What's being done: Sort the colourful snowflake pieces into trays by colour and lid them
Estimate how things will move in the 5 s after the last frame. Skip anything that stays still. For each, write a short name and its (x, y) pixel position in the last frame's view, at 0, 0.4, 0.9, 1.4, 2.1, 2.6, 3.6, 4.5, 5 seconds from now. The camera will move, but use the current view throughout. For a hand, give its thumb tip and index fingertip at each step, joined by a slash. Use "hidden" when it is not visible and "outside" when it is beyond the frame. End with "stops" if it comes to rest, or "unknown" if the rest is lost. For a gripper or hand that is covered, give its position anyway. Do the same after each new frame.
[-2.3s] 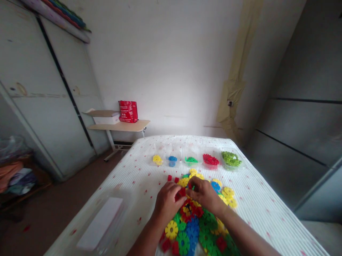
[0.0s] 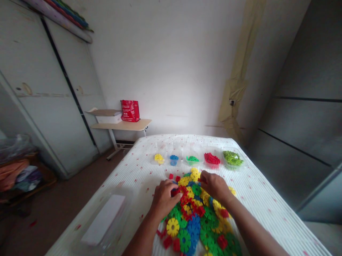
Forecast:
red square lattice piece: (188, 209) (188, 209) (181, 195) (180, 194) (196, 173) (212, 160) hidden hidden hidden
red open frame piece: hidden hidden hidden (169, 200) (169, 200) (169, 200) (168, 199) (161, 183) (161, 182)
small red cube: (171, 176) (171, 176) (171, 176) (171, 176) (171, 176) (171, 176) (171, 176) (171, 176) (190, 162)
left hand: (179, 194)/(179, 189) (168, 189)/(172, 187) (168, 191)/(174, 191) (163, 188)/(169, 187) (163, 188)/(169, 186) (163, 188)/(169, 186) (164, 210)/(169, 193) (162, 187)/(160, 175) (162, 187)/(161, 176)
right hand: (204, 182)/(203, 182) (195, 220)/(183, 205) (197, 198)/(185, 188) (186, 199)/(177, 190) (200, 181)/(195, 168) (212, 159)/(214, 152) (204, 181)/(196, 182) (174, 176)/(168, 171) (191, 164)/(189, 164)

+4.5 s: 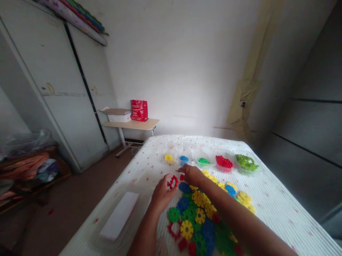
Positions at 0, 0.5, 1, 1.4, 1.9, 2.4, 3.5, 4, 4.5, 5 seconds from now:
red open frame piece: (173, 183) (173, 182) (174, 182) (181, 180) (190, 182) (200, 189) (222, 172) (227, 160) hidden hidden
small red cube: (182, 177) (202, 163) hidden hidden hidden hidden hidden hidden hidden hidden
red connector bar: (215, 189) (215, 189) (215, 189) (215, 189) (214, 181) (206, 185) hidden hidden hidden hidden
left hand: (174, 187)/(172, 175) (175, 187)/(172, 176) (177, 186)/(174, 176) (184, 186)/(180, 175) (191, 186)/(189, 180) (198, 190)/(197, 181) (195, 187)/(192, 176) (194, 188)/(191, 175) (190, 185)/(189, 181) (187, 185)/(187, 184)
right hand: (185, 176)/(179, 172) (203, 165)/(201, 166) (230, 155)/(227, 155) (222, 188)/(217, 185) (219, 186)/(213, 183) (210, 191)/(206, 186) (220, 178)/(217, 169) (227, 159)/(227, 154) (237, 189)/(234, 189) (242, 216)/(239, 222)

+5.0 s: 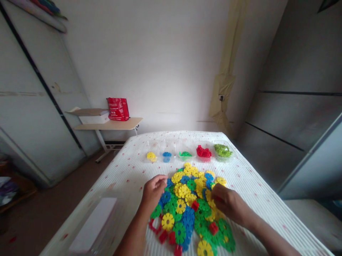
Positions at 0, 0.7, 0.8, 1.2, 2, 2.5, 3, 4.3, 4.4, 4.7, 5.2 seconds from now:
small red cube: (217, 201) (213, 188) (211, 193) hidden hidden hidden hidden hidden hidden hidden hidden
left hand: (167, 180)/(168, 179) (167, 181)/(168, 179) (167, 181)/(168, 179) (167, 181)/(168, 179) (166, 180)/(167, 180) (170, 184)/(170, 182) (169, 183)/(170, 181) (174, 193)/(181, 185) (185, 197)/(193, 187) (188, 197)/(190, 188) (178, 193)/(178, 187)
right hand: (216, 199)/(214, 205) (212, 186)/(210, 190) (207, 196)/(205, 195) (196, 202)/(196, 204) (206, 160)/(205, 162) (207, 202)/(202, 199) (209, 204)/(210, 205) (212, 178)/(204, 176) (203, 182)/(196, 182) (203, 184)/(200, 187) (222, 179)/(213, 180)

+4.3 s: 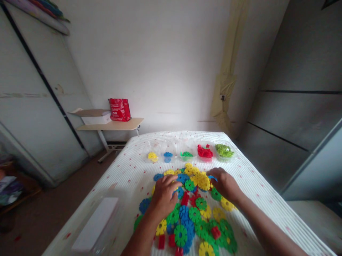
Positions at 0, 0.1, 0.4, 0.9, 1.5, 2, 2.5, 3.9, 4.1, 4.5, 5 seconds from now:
left hand: (175, 193)/(182, 186) (186, 197)/(194, 188) (189, 197)/(191, 188) (179, 193)/(179, 187) (187, 197)/(190, 189) (181, 193)/(183, 186) (188, 198)/(192, 194) (183, 197)/(184, 193) (178, 196)/(178, 194) (184, 201)/(178, 198) (185, 200)/(183, 198)
right hand: (213, 179)/(206, 177) (204, 183)/(198, 182) (204, 184)/(201, 188) (223, 180)/(214, 180) (213, 182)/(211, 184) (215, 187)/(211, 185) (215, 189)/(213, 190) (209, 188)/(202, 189) (198, 187)/(194, 190) (191, 186)/(190, 187) (191, 190)/(188, 189)

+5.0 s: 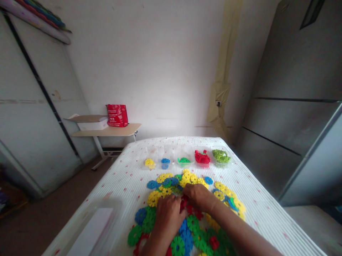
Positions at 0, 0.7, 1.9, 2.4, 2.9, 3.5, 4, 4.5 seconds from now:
small green snowflake piece: hidden hidden hidden (191, 150) (183, 160) hidden hidden hidden
red connector bar: (185, 196) (185, 196) (185, 196) (185, 196) (185, 196) (179, 196) (179, 193) (177, 192)
left hand: (182, 208)/(181, 206) (180, 206)/(180, 208) (180, 209)/(179, 208) (184, 211)/(184, 202) (181, 208)/(182, 206) (178, 199)/(180, 195) (177, 197)/(179, 193) (176, 196)/(178, 191)
right hand: (188, 198)/(185, 197) (201, 154)/(203, 152) (199, 152)/(200, 150) (194, 145)/(195, 148) (190, 156)/(190, 160) (193, 194)/(187, 197) (187, 196)/(185, 196) (189, 202)/(187, 198)

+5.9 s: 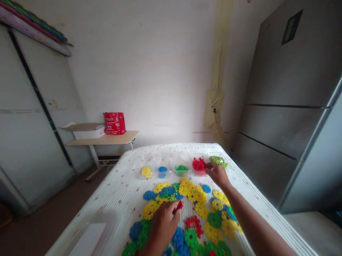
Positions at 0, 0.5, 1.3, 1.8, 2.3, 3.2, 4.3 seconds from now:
red connector bar: (179, 206) (178, 202) (183, 211) (205, 173) hidden hidden hidden
red toothed square piece: (193, 226) (193, 226) (193, 226) (193, 226) (193, 226) (193, 226) (194, 199)
small green toy piece: hidden hidden hidden hidden hidden (189, 232) (211, 220)
left hand: (176, 210)/(180, 203) (175, 206)/(177, 197) (179, 210)/(176, 214) (173, 202)/(173, 201) (170, 200)/(172, 198) (143, 199)/(146, 199) (146, 202)/(148, 202)
right hand: (206, 169)/(205, 168) (205, 161)/(205, 165) (186, 213)/(183, 214) (203, 173)/(206, 178) unknown

